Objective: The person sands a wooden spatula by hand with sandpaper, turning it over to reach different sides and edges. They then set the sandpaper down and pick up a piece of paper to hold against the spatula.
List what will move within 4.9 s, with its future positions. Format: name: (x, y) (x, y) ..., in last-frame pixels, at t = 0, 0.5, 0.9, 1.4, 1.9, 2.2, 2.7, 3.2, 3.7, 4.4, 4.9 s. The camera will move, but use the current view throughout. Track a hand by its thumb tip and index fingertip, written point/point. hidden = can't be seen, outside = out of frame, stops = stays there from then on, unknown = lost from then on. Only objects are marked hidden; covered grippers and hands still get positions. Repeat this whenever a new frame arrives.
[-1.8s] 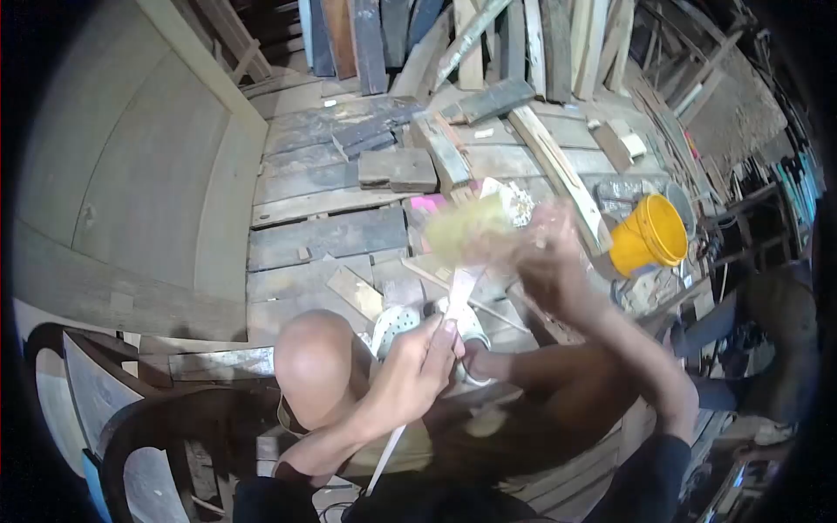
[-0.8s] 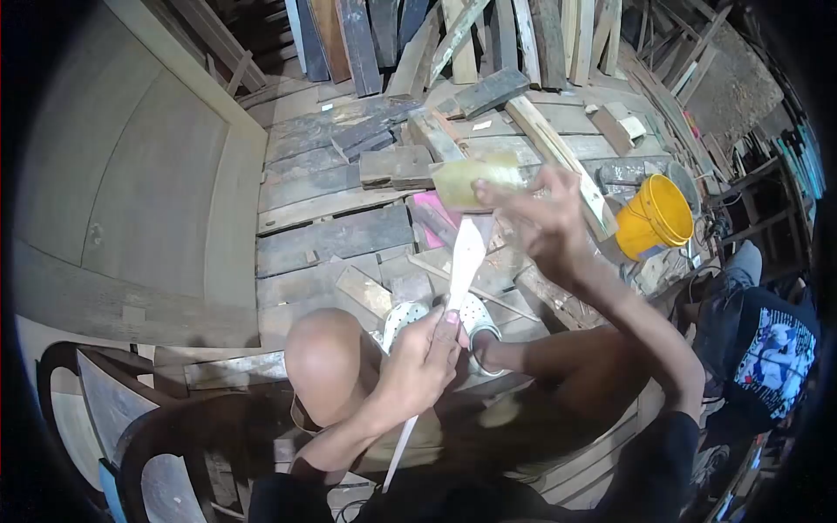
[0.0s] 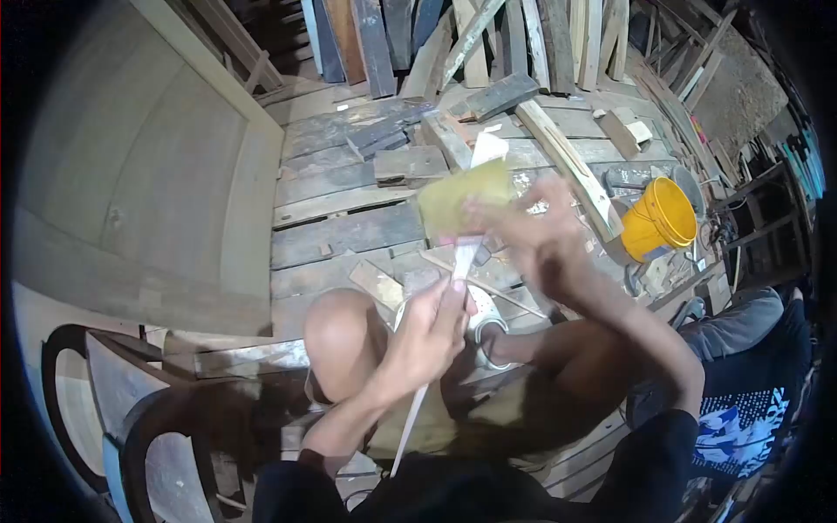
wooden spatula: (460, 275) (495, 399) (490, 328) (431, 329) (414, 333) (428, 329) (446, 318) (438, 330) (420, 340) (431, 339) (430, 346)
sandpaper sheet: (464, 201) (552, 269) (521, 228) (446, 246) (421, 255) (433, 247) (465, 238) (461, 238) (411, 298) (448, 252) (446, 249)
left hand: (460, 279)/(474, 307) (497, 409)/(506, 430) (490, 342)/(500, 369) (431, 343)/(442, 363) (409, 345)/(417, 367) (425, 340)/(437, 360) (447, 329)/(457, 344) (438, 339)/(444, 354) (420, 346)/(428, 363) (432, 348)/(440, 366) (430, 357)/(439, 373)
right hand: (504, 230)/(474, 213) (569, 337)/(568, 305) (539, 282)/(530, 252) (466, 284)/(452, 264) (444, 291)/(429, 271) (452, 286)/(437, 268) (478, 289)/(470, 269) (466, 288)/(458, 275) (438, 331)/(423, 316) (473, 289)/(456, 275) (464, 296)/(451, 282)

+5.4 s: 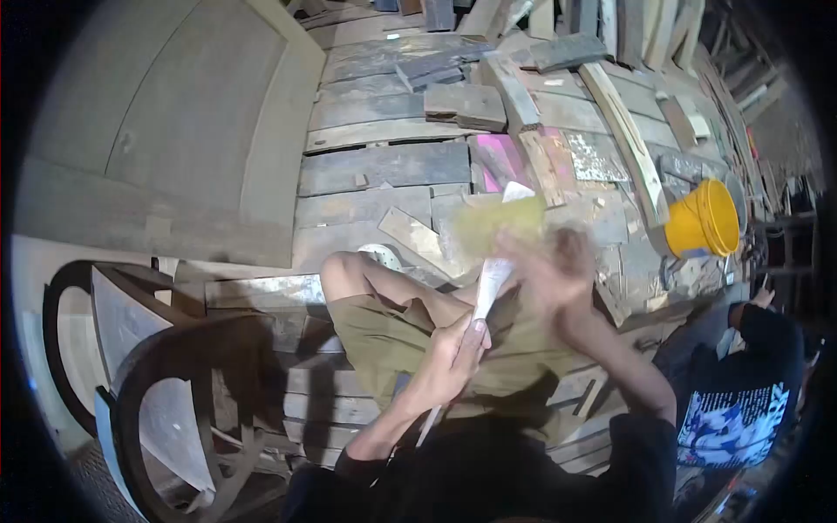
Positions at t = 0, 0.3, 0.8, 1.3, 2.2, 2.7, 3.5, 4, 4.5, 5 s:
wooden spatula: (481, 311) (496, 217) (472, 306) (487, 302) (495, 301) (492, 306) (517, 230) (492, 319) (500, 335) (486, 327)
sandpaper sheet: (498, 226) (467, 272) (474, 252) (522, 162) (494, 255) (510, 212) (477, 297) (512, 248) (536, 197) (538, 208)
left hand: (479, 324)/(482, 344) (467, 319)/(474, 337) (470, 318)/(477, 338) (480, 320)/(487, 346) (498, 318)/(502, 339) (492, 322)/(495, 347) (491, 337)/(497, 359) (491, 334)/(497, 356) (495, 352)/(497, 376) (486, 346)/(489, 364)
right hand: (509, 287)/(490, 269) (501, 315)/(482, 294) (510, 291)/(483, 264) (536, 248)/(510, 219) (529, 310)/(507, 286) (535, 275)/(527, 244) (522, 336)/(502, 285) (564, 288)/(541, 259) (551, 272)/(544, 228) (538, 287)/(523, 256)

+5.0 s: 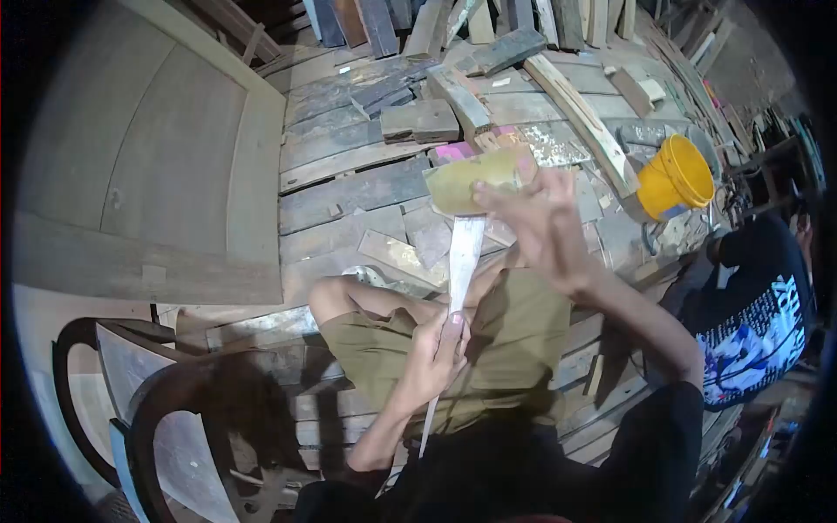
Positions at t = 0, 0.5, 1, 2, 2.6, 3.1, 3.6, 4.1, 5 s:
wooden spatula: (456, 303) (456, 300) (464, 224) (461, 297) (453, 295) (455, 295) (444, 300) (451, 306) (454, 318)
sandpaper sheet: (473, 180) (464, 204) (430, 285) (460, 192) (467, 164) (443, 210) (427, 255) (429, 264) (470, 187)
left hand: (460, 320)/(468, 339) (459, 310)/(469, 326) (455, 317)/(466, 333) (463, 305)/(471, 329) (455, 307)/(463, 332) (458, 304)/(468, 328) (446, 302)/(458, 320) (454, 311)/(465, 333) (454, 330)/(464, 351)
right hand: (491, 251)/(470, 226) (507, 217)/(492, 198) (478, 312)/(449, 288) (492, 249)/(474, 211) (489, 245)/(468, 224) (484, 247)/(461, 227) (475, 275)/(444, 259) (473, 291)/(451, 275) (495, 251)/(478, 227)

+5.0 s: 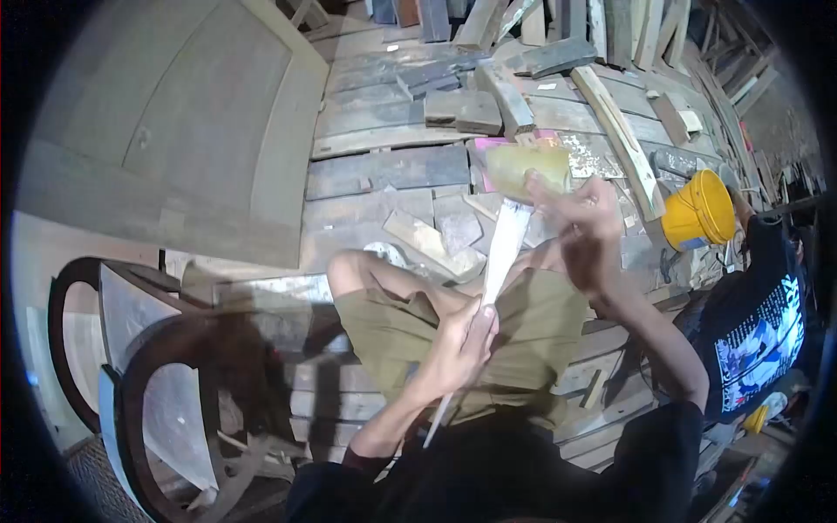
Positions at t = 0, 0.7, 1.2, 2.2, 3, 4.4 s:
wooden spatula: (489, 298) (492, 284) (482, 286) (510, 195) (513, 188) (499, 197)
sandpaper sheet: (526, 170) (499, 215) (486, 213) (473, 248) (477, 237) (468, 252)
left hand: (488, 310)/(493, 333) (494, 297)/(502, 312) (483, 299)/(489, 320) (495, 289)/(499, 315) (489, 294)/(494, 319) (479, 290)/(487, 312)
right hand: (540, 236)/(528, 210) (532, 261)/(509, 239) (522, 257)/(507, 222) (528, 257)/(501, 238) (536, 233)/(512, 207) (514, 257)/(498, 223)

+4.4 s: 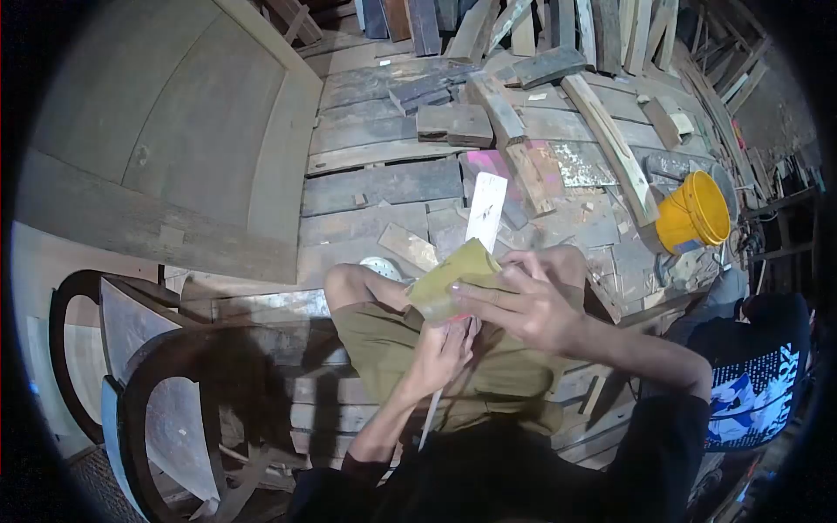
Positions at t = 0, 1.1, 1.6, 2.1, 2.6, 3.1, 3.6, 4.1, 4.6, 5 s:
wooden spatula: (483, 225) (463, 306) (487, 219) (480, 218) (450, 303) (453, 288) (448, 302) (487, 331) (530, 336) (699, 200)
sandpaper sheet: (452, 281) (464, 244) (452, 276) (448, 278) (519, 219) (504, 241) (505, 241) (518, 273) (670, 270) (725, 200)
left hand: (465, 315)/(472, 335) (466, 312)/(472, 336) (477, 315)/(485, 336) (464, 315)/(470, 339) (444, 318)/(459, 343) (445, 301)/(470, 314) (449, 313)/(451, 296) (484, 343)/(495, 343) (525, 367)/(522, 340) (702, 216)/(679, 219)
right hand: (498, 284)/(481, 253) (492, 288)/(478, 267) (506, 285)/(476, 268) (508, 283)/(480, 270) (538, 227)/(530, 220) (518, 246)/(513, 242) (518, 246)/(509, 241) (530, 314)/(519, 299) (664, 305)/(675, 281) (741, 211)/(727, 195)

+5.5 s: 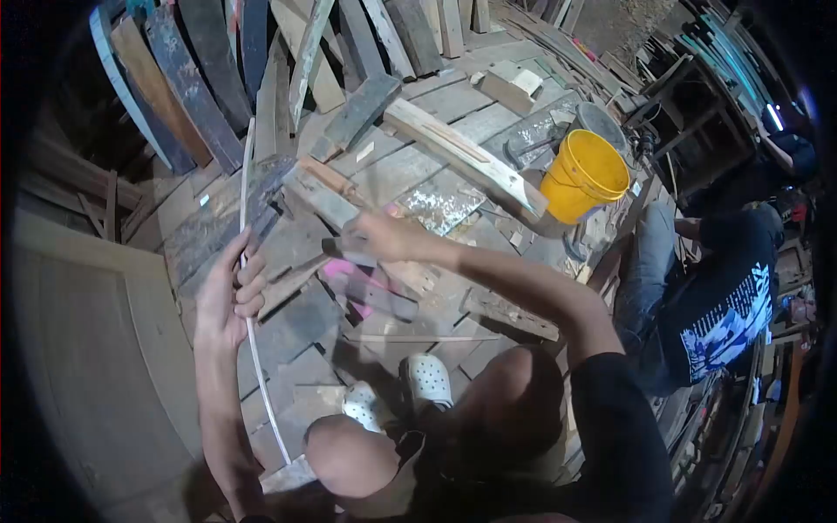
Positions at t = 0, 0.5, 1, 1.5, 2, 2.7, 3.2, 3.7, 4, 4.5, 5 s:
wooden spatula: (243, 255) hidden hidden hidden hidden hidden hidden hidden hidden hidden (806, 267)
sandpaper sheet: (345, 250) (667, 391) hidden hidden hidden hidden hidden hidden hidden hidden (808, 283)
right hand: (350, 245)/(347, 240) (681, 380)/(666, 383) unknown

